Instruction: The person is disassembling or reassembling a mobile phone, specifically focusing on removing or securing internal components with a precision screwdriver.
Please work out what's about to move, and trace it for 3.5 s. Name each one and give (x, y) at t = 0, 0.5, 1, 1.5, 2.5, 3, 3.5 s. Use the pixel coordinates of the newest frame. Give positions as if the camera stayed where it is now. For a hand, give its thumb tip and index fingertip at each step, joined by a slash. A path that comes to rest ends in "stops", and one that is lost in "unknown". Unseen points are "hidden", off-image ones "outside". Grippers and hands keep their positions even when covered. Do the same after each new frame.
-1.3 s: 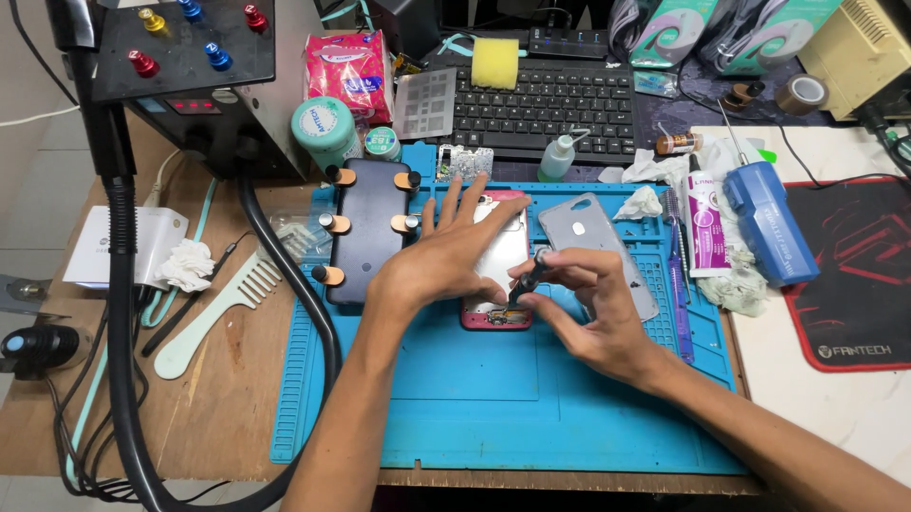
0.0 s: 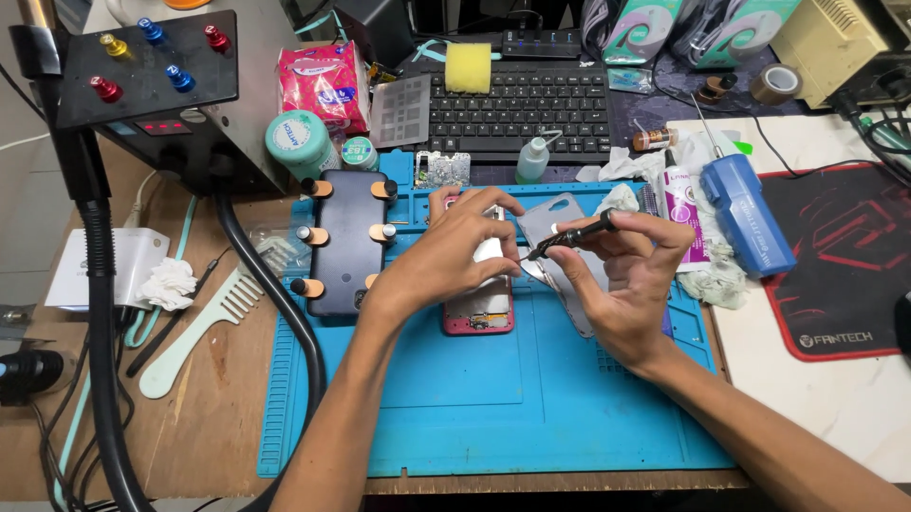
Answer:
black precision screwdriver: (572, 235) (537, 262) (500, 296) stops
left hand: (524, 273)/(514, 268) (482, 282)/(495, 213) (482, 309)/(492, 217) stops
right hand: (563, 251)/(627, 215) (528, 276)/(574, 232) (502, 317)/(512, 285) (491, 329)/(510, 296) (493, 318)/(507, 297) (491, 320)/(505, 298) (495, 309)/(495, 298)

